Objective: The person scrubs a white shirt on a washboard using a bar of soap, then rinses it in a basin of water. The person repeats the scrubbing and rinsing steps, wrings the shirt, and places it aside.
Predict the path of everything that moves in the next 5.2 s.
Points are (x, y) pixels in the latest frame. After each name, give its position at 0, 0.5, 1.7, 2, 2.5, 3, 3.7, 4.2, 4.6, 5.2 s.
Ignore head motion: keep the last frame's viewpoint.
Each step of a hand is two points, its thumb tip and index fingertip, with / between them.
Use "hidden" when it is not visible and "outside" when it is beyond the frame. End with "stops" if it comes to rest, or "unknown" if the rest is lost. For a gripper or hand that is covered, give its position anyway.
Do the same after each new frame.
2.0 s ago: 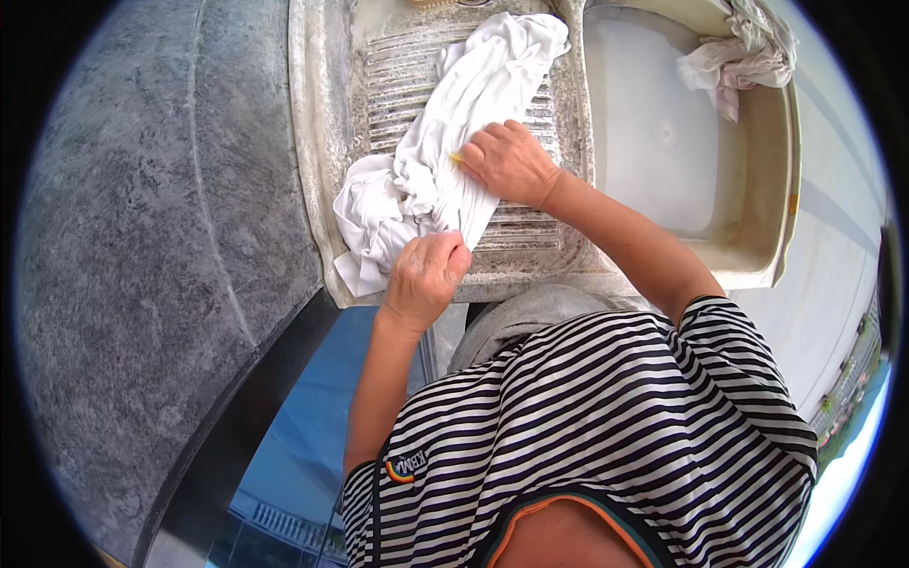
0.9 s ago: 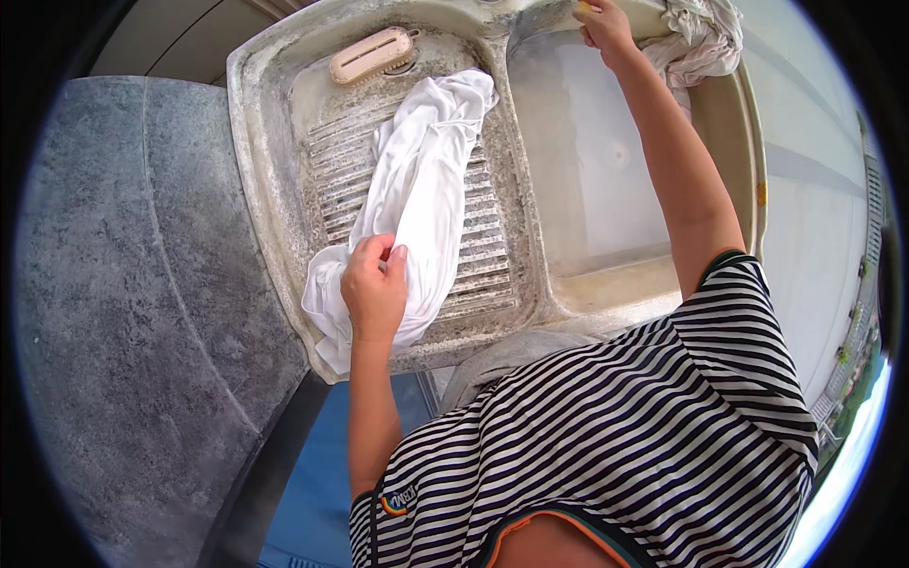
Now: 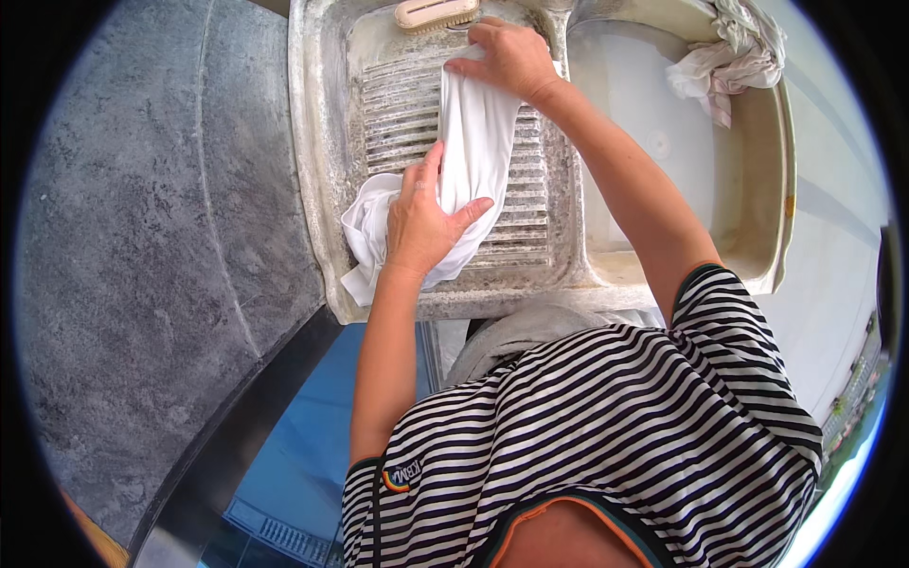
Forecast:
white shirt: (457, 163) (451, 202) (461, 198) (466, 189) (468, 185) (472, 191) (469, 189) (472, 193) (467, 207) (467, 206)
left hand: (489, 198)/(436, 146) (519, 218)/(472, 159) (524, 210)/(493, 158) (534, 208)/(489, 154) (534, 199)/(482, 148) (533, 198)/(486, 152) (534, 198)/(486, 150) (532, 198)/(488, 152) stops
right hand: (454, 66)/(476, 46) (478, 205)/(491, 200) (487, 205)/(500, 188) (449, 72)/(460, 54) (445, 57)/(456, 44) (463, 80)/(469, 72) (452, 52)/(465, 38) (471, 86)/(471, 73) (513, 214)/(508, 202) (510, 195)/(507, 183)

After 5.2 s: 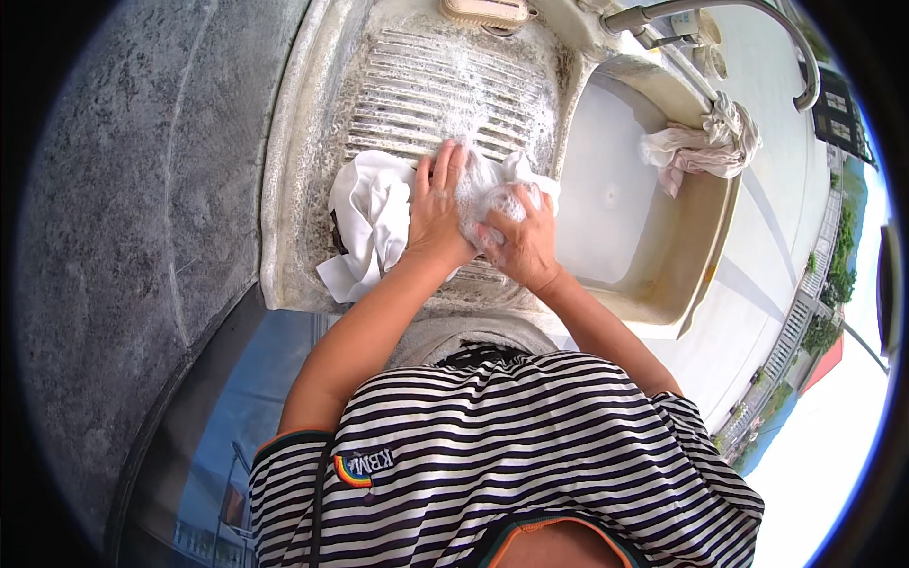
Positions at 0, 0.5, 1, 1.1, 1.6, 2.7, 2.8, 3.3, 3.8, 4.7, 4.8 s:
white shirt: (433, 207) (434, 196) (438, 190) (431, 198) (437, 191) (443, 173) (448, 171) (445, 160) (429, 189) (426, 185) (420, 195)
left hand: (494, 216)/(476, 161) (496, 213)/(475, 155) (497, 213)/(471, 158) (493, 214)/(475, 159) (500, 212)/(476, 156) (478, 209)/(449, 187) (467, 200)/(450, 181) (483, 207)/(474, 165) (499, 207)/(474, 145) (491, 207)/(468, 150) (491, 208)/(475, 156)
right hand: (482, 209)/(484, 196) (483, 147)/(487, 126) (463, 88)/(473, 80) (466, 160)/(480, 150) (468, 88)/(478, 78) (511, 89)/(504, 72) (521, 92)/(516, 80) (515, 66)/(531, 34) (464, 120)/(478, 110) (454, 111)/(476, 102) (462, 168)/(482, 151)

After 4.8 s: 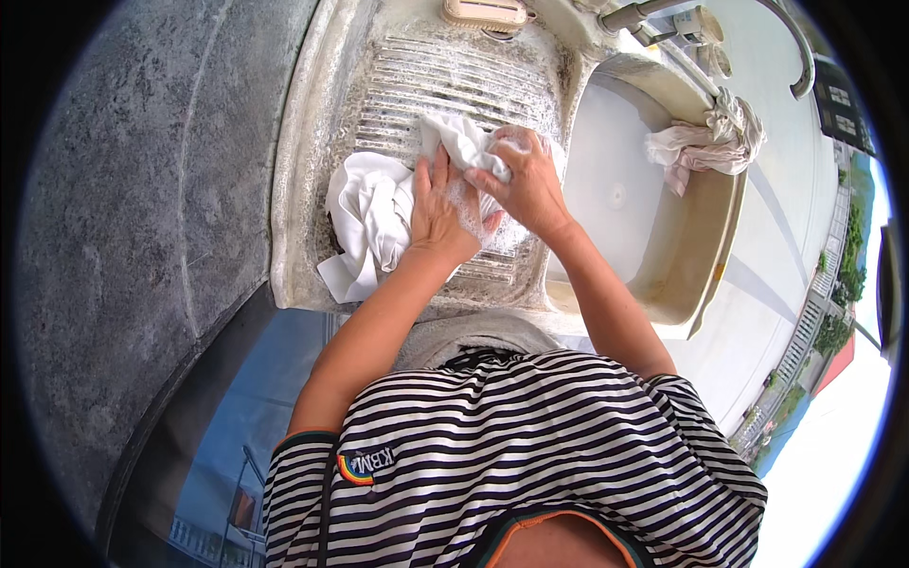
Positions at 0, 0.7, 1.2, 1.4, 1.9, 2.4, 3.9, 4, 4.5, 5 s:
white shirt: (429, 196) (439, 199) (432, 194) (438, 196) (448, 155) (437, 201) (444, 172) (450, 173) (448, 149) (457, 165)
left hand: (499, 209)/(482, 157) (499, 211)/(488, 165) (498, 206)/(483, 157) (500, 199)/(479, 157) (471, 225)/(480, 220) (490, 223)/(462, 161) (489, 207)/(463, 156) (490, 204)/(465, 152) (491, 163)/(474, 122) (517, 79)/(484, 30)
right hand: (470, 169)/(489, 153) (478, 195)/(486, 178) (473, 178)/(482, 161) (480, 129)/(493, 122) (540, 4)/(555, 6) (482, 184)/(497, 169) (443, 57)/(456, 51) (461, 36)/(473, 31) (631, 201)/(621, 189) (646, 215)/(639, 212)

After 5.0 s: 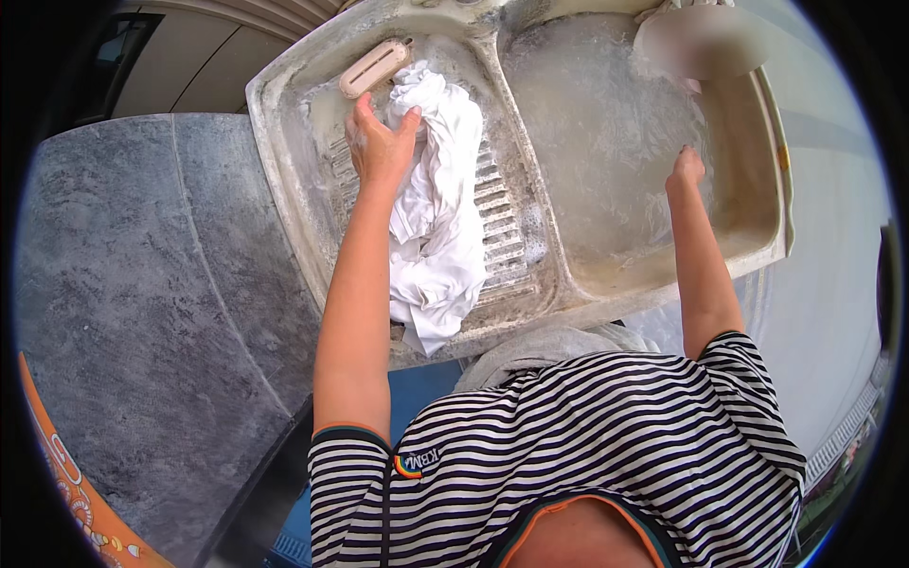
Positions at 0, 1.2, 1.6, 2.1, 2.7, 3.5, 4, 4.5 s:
white shirt: (438, 213) (435, 260) (441, 222) (405, 220) (407, 202) (410, 178) (388, 169) (422, 201)
left hand: (427, 113)/(375, 97) (410, 127)/(399, 128) (417, 102)/(407, 105) (416, 123)/(425, 143) (411, 139)/(413, 152) (399, 138)/(389, 140) (375, 121)/(373, 122) (403, 158)/(403, 169)
right hand: (667, 128)/(661, 128) (410, 124)/(419, 119) (424, 102)/(436, 108) (427, 119)/(437, 127) (416, 142)/(429, 142) (394, 129)/(415, 127) (378, 127)/(386, 119) (415, 173)/(424, 164)

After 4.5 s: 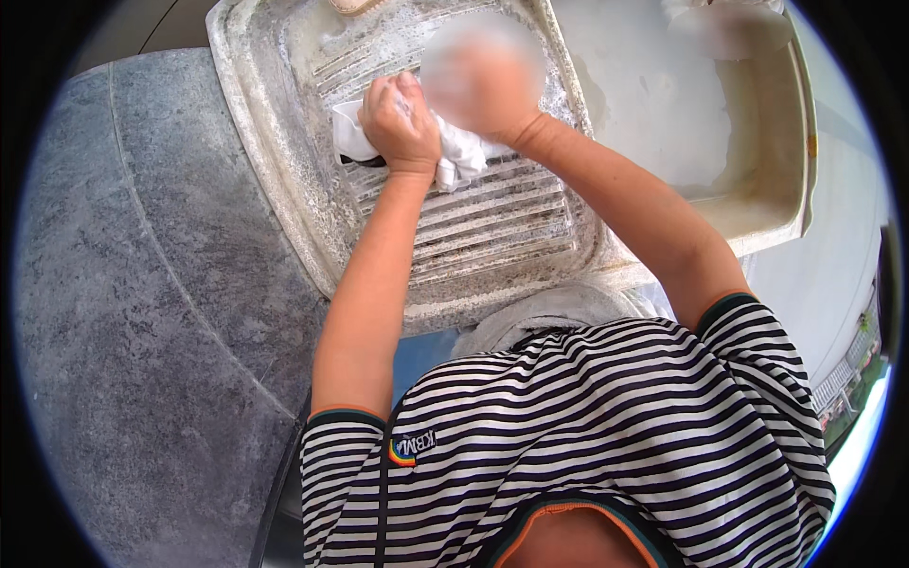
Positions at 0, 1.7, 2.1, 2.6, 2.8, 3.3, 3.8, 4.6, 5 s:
white shirt: (433, 131) (479, 174) (429, 91) (448, 99) (448, 98) (438, 71) (452, 115) (432, 89) (476, 158)
left hand: (419, 77)/(416, 91) (460, 169)/(450, 172) (395, 53)/(396, 63) (401, 65)/(396, 68) (419, 72)/(415, 69) (401, 34)/(396, 41) (425, 79)/(417, 88) (401, 49)/(395, 51) (496, 190)/(475, 170)
right hand: (433, 96)/(444, 86) (472, 169)/(498, 158) (411, 45)/(428, 37) (431, 50)/(447, 49) (433, 60)/(453, 54) (431, 15)/(448, 14) (445, 67)/(466, 64) (419, 38)/(434, 31) (491, 183)/(493, 157)

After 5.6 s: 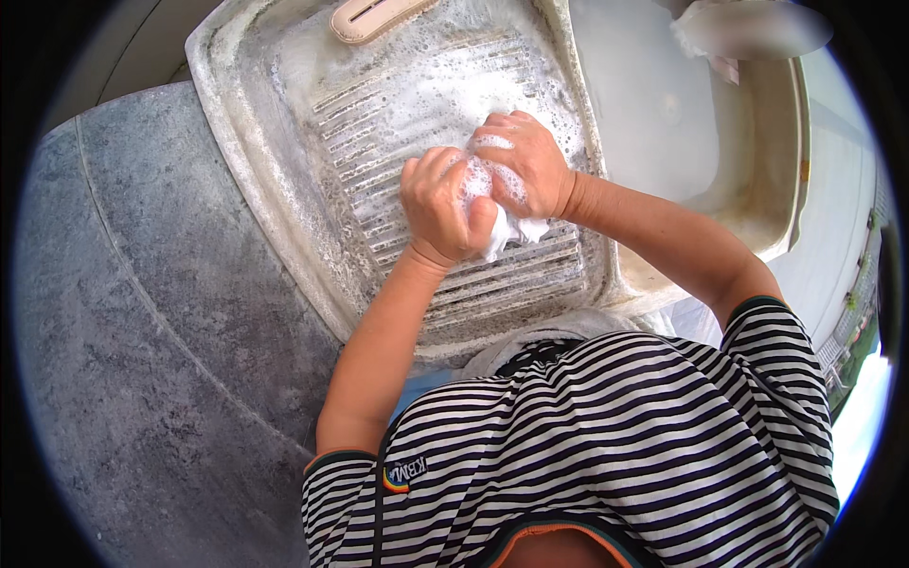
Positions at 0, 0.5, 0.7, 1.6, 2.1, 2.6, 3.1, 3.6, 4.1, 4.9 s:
white shirt: (490, 187) (420, 158) (446, 104) (401, 114) (402, 130) (422, 43) (425, 58) (468, 117) (460, 102) (448, 142)
left hand: (485, 195)/(470, 169) (298, 211)/(322, 189) (279, 317)/(310, 288) (366, 134)/(362, 143) (406, 113)/(374, 118) (370, 81)/(340, 92) (463, 114)/(381, 77) (497, 202)/(486, 175) (439, 105)/(430, 107) (393, 102)/(392, 108)
right hand: (485, 182)/(474, 159) (489, 25)/(477, 42) outside (702, 62)/(681, 54) (610, 59)/(571, 52) (666, 66)/(655, 74) (704, 114)/(694, 108) (452, 98)/(450, 59) (450, 100)/(464, 108) (417, 94)/(426, 83)

